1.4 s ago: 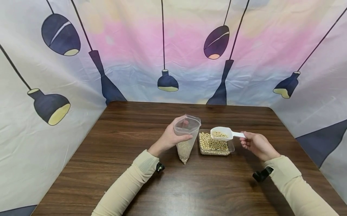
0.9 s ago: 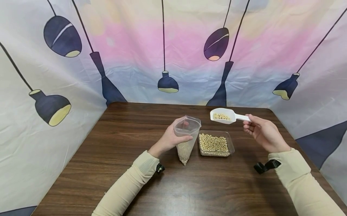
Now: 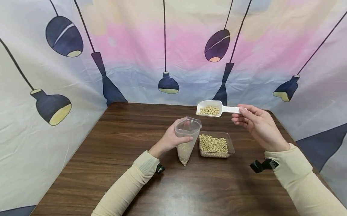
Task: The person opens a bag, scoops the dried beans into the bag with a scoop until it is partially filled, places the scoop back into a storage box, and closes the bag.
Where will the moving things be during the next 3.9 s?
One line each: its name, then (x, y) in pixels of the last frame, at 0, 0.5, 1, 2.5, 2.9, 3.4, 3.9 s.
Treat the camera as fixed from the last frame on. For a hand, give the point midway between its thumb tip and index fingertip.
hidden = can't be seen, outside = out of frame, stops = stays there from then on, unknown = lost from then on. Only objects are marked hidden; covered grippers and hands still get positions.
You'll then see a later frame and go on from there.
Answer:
white plastic scoop: (215, 109) (217, 107) (218, 106) (226, 136) (224, 136) (222, 139) (221, 140)
right hand: (234, 108) (236, 106) (238, 104) (229, 127) (233, 126) (231, 132) (231, 134)

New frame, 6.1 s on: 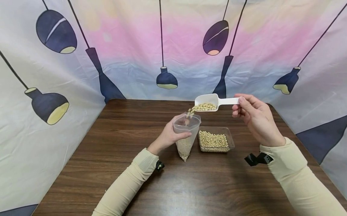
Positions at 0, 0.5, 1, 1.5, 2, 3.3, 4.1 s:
white plastic scoop: (213, 102) (214, 100) (226, 112) (228, 135) (225, 139) (221, 139) (229, 122)
right hand: (233, 98) (235, 96) (237, 106) (228, 127) (236, 131) (232, 137) (241, 127)

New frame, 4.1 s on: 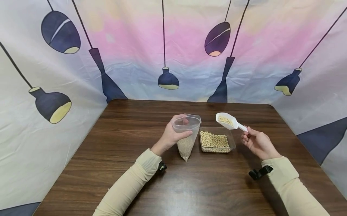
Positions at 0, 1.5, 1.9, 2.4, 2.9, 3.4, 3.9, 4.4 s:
white plastic scoop: (230, 122) (211, 106) (213, 105) (215, 102) (218, 102) (235, 132) (230, 134) (228, 135)
right hand: (242, 127) (230, 103) (233, 101) (235, 99) (240, 97) (238, 123) (231, 126) (233, 124)

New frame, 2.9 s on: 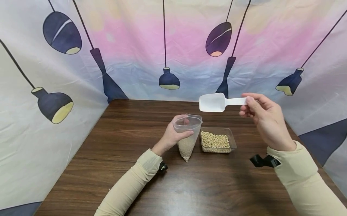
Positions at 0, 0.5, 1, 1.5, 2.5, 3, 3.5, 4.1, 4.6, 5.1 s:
white plastic scoop: (219, 103) (236, 133) (231, 135) (229, 135) (220, 139) (222, 139) (225, 134) (230, 116) (216, 110) (210, 110)
right hand: (241, 98) (239, 124) (232, 126) (234, 125) (232, 138) (235, 135) (238, 136) (245, 120) (236, 110) (231, 106)

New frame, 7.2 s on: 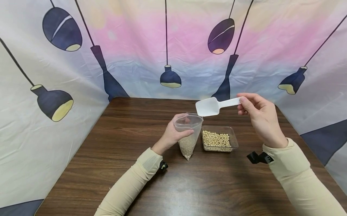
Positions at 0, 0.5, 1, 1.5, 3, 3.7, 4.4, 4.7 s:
white plastic scoop: (214, 106) (235, 129) (231, 137) (228, 139) (224, 136) (229, 113) (216, 106) (213, 107)
right hand: (236, 97) (238, 118) (233, 124) (240, 130) (238, 136) (243, 118) (239, 106) (236, 105)

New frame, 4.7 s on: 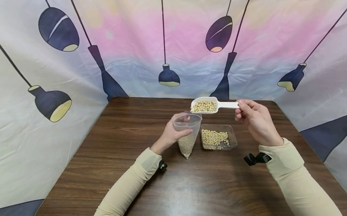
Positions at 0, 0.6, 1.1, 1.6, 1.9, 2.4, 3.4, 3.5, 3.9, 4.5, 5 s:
white plastic scoop: (211, 105) (211, 107) (210, 106) (210, 104) (209, 104) (217, 107) (227, 127) (226, 128) (221, 133) (217, 136) (220, 129)
right hand: (234, 103) (231, 105) (230, 100) (232, 98) (231, 98) (239, 99) (236, 116) (237, 117) (233, 126) (229, 133) (234, 130)

